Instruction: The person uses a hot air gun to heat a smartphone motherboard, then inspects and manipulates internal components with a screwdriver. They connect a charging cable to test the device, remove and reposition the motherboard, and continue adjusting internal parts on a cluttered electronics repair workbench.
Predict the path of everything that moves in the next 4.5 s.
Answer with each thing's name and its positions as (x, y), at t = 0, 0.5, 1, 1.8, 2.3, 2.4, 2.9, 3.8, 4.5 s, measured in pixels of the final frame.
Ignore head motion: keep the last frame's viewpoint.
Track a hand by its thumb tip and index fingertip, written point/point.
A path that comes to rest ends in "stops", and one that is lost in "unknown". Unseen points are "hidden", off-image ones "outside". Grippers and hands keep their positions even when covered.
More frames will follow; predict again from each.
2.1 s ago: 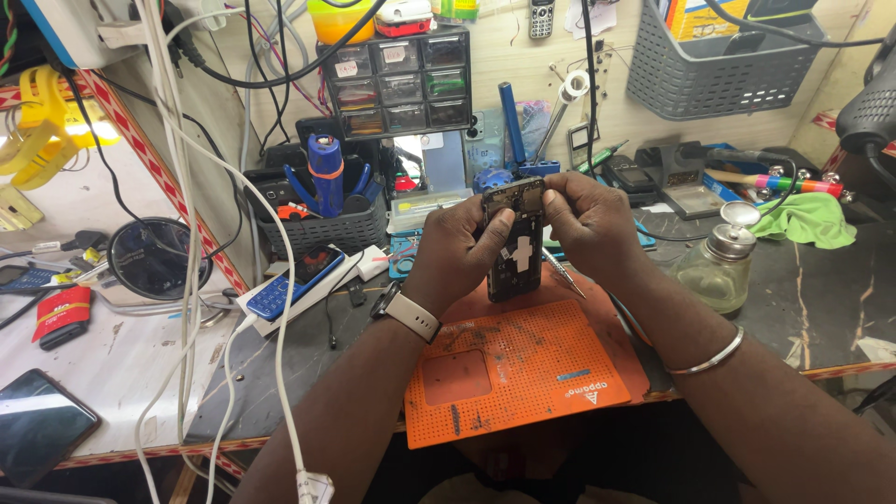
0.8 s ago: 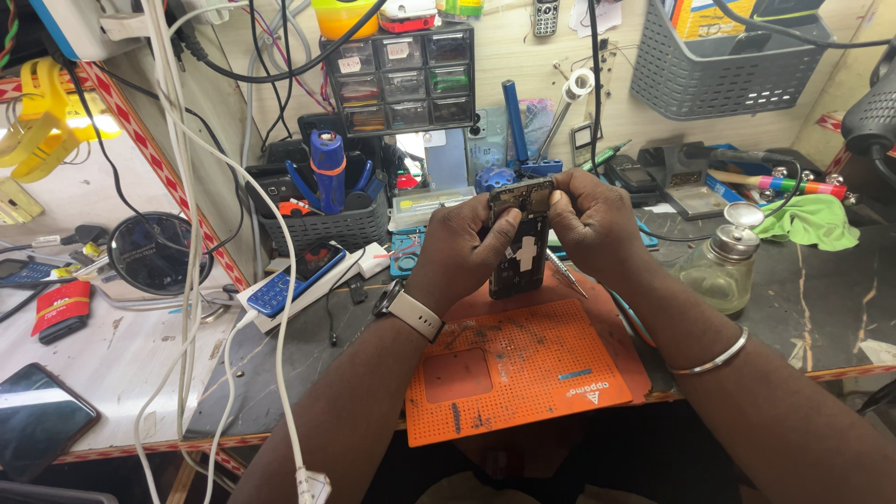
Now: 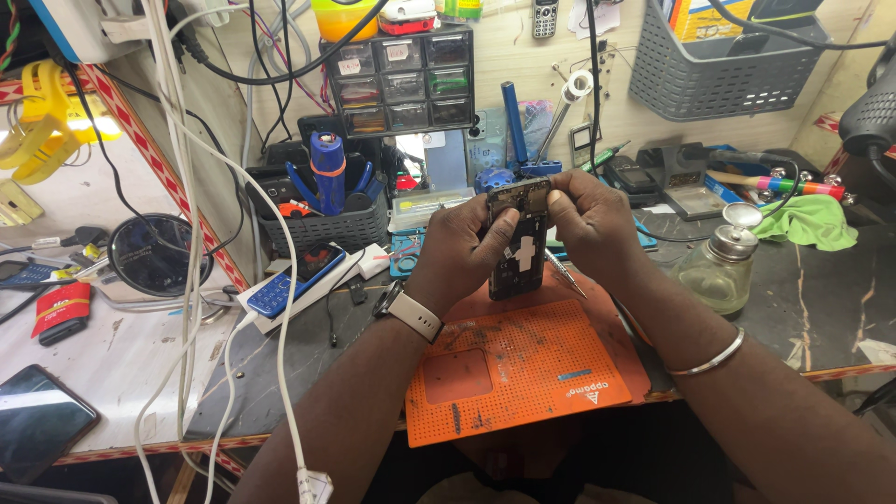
opened black Redmi smartphone: (518, 241) (517, 241) (518, 238) (496, 210) (510, 227) (508, 229) (498, 240) (496, 242) (486, 248)
left hand: (513, 216)/(514, 211) (512, 215)/(516, 210) (511, 211)/(515, 205) (491, 203)/(484, 191) (494, 229)/(479, 195) (488, 232)/(475, 203) (478, 234)/(472, 219) (497, 253)/(490, 232) (495, 265)/(491, 241)
right hand: (555, 195)/(543, 196) (552, 194)/(540, 196) (553, 191)/(536, 192) (493, 278)/(515, 183) (531, 266)/(508, 203) (533, 260)/(505, 211) (528, 229)/(512, 234) (521, 244)/(515, 242) (523, 258)/(514, 247)

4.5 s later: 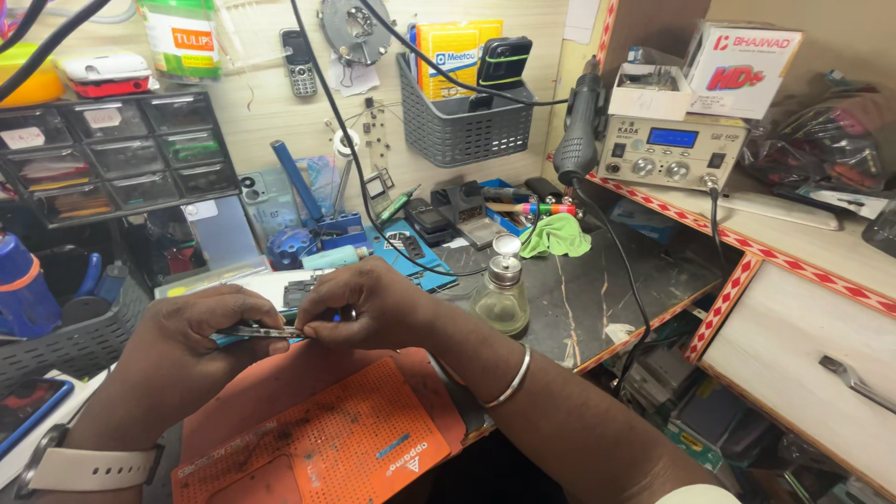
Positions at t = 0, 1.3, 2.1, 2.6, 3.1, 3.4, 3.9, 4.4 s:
left hand: (283, 349)/(273, 323) (273, 331)/(258, 310) (254, 327)/(243, 312) (266, 333)/(250, 319) stops
right hand: (312, 335)/(299, 325) (641, 184)/(669, 168) (269, 330)/(273, 296) (267, 337)/(292, 314) (274, 332)/(289, 320) (275, 328)/(287, 315) (280, 327)/(288, 314) (274, 333)/(288, 320)

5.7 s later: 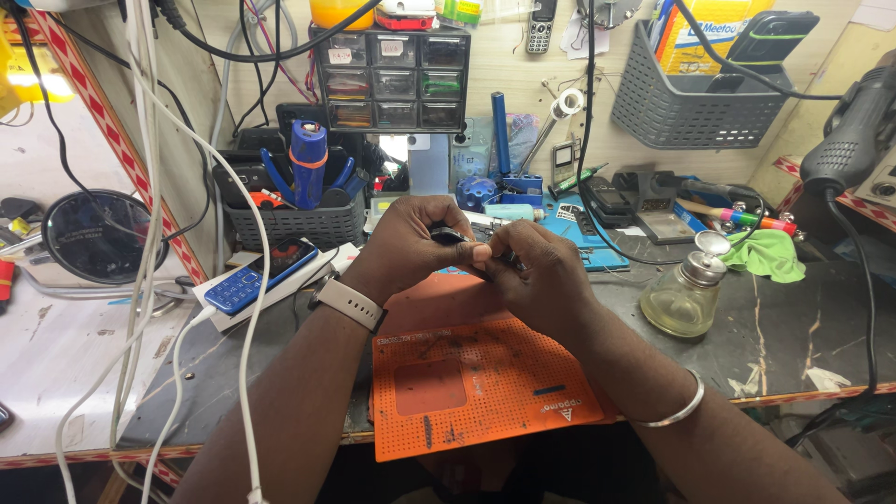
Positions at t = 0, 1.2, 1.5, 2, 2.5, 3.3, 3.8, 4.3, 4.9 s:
opened black Redmi smartphone: (469, 249) (472, 252) (470, 251) (474, 251) (474, 221) (427, 245) (417, 232) stops
silver precision screwdriver: hidden hidden hidden hidden hidden (523, 263) (520, 256) (496, 319) (541, 354)
left hand: (483, 255)/(465, 245) (484, 257)/(465, 250) (484, 258)/(466, 248) (479, 238)/(460, 234) (453, 201)/(460, 194) (433, 188)/(435, 204) (410, 173)/(415, 197) stops
right hand: (479, 261)/(497, 254) (482, 261)/(495, 256) (483, 260)/(493, 253) (486, 272)/(488, 257) (490, 252)/(484, 241) (510, 231)/(525, 231) (517, 274)/(530, 248) (490, 274)/(499, 264) (507, 245)/(522, 242)

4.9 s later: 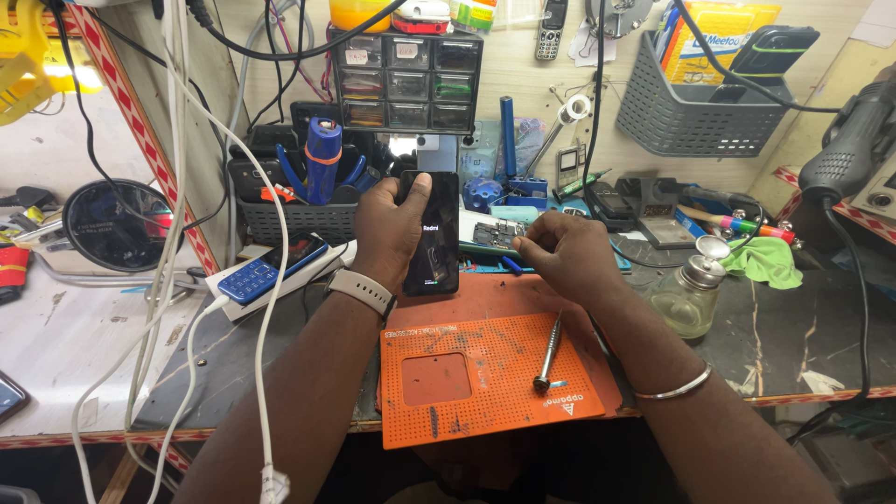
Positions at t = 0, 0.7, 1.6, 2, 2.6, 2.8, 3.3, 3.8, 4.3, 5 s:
opened black Redmi smartphone: (430, 232) (474, 271) (482, 337) (482, 337) (482, 337) (482, 337) (493, 337) (489, 334) (499, 312) (511, 255)
silver precision screwdriver: (550, 353) (550, 353) (550, 353) (550, 353) (546, 218) (545, 174) (539, 205) (534, 210) (523, 220) (535, 229)
left hand: (428, 175)/(428, 196) (460, 214)/(462, 224) (481, 281)/(464, 270) (478, 245)/(456, 246) (472, 231)/(453, 236) (485, 246)/(459, 248) (515, 304)/(458, 282) (490, 286)/(454, 285) (495, 253)/(500, 251) (463, 213)/(482, 187)
right hand: (517, 244)/(531, 242) (507, 259)/(521, 256) (510, 264)/(523, 259) (554, 301)/(537, 289) (547, 239)/(551, 226) (531, 194)/(531, 184) (539, 215)/(534, 214) (534, 224)/(529, 221) (513, 237)/(506, 242) (528, 247)/(517, 250)

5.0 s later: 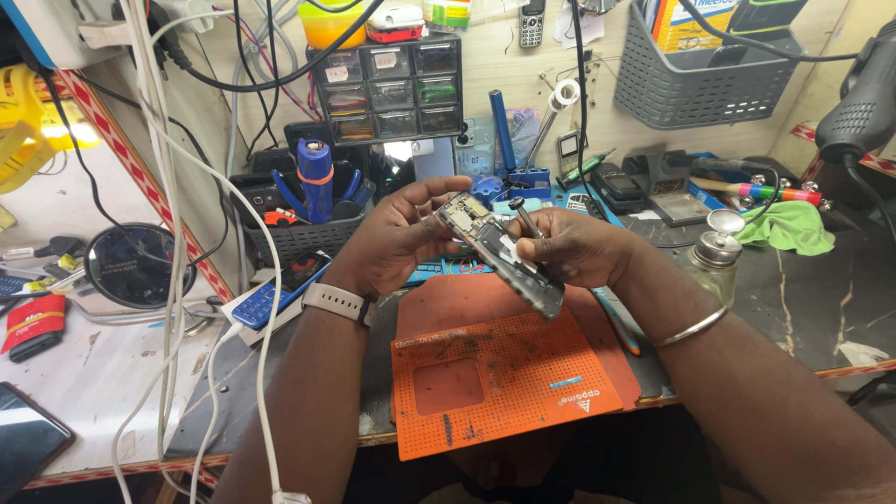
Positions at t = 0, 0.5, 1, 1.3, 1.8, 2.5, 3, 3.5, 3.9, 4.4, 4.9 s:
opened black Redmi smartphone: (501, 253) (498, 289) (502, 339) stops
silver precision screwdriver: (529, 223) (537, 210) (544, 199) (514, 224) (523, 213) (523, 217) (512, 248) (507, 262) (511, 262) (512, 265) (511, 272)
black motherboard cover plate: (500, 234) (500, 234) (500, 234) (490, 234) (490, 233) (481, 293) (486, 298) stops
left hand: (448, 217)/(466, 189) (462, 241)/(466, 244) (484, 290)/(475, 283) (474, 260)/(465, 254) (470, 239)/(456, 241) (470, 263)/(471, 256) (476, 282)/(471, 262) (476, 314)/(475, 280) (470, 303)/(472, 286) (476, 310)/(475, 288) (488, 310)/(478, 290)
right hand: (521, 243)/(512, 246) (526, 202)/(530, 231) (527, 207)/(531, 206) (500, 241)/(506, 216) (507, 235)/(507, 214) (505, 249)/(503, 233) (505, 289)/(503, 263) (508, 300)/(500, 271) (509, 298)/(509, 281) (509, 303)/(513, 282) (503, 306)/(507, 278)

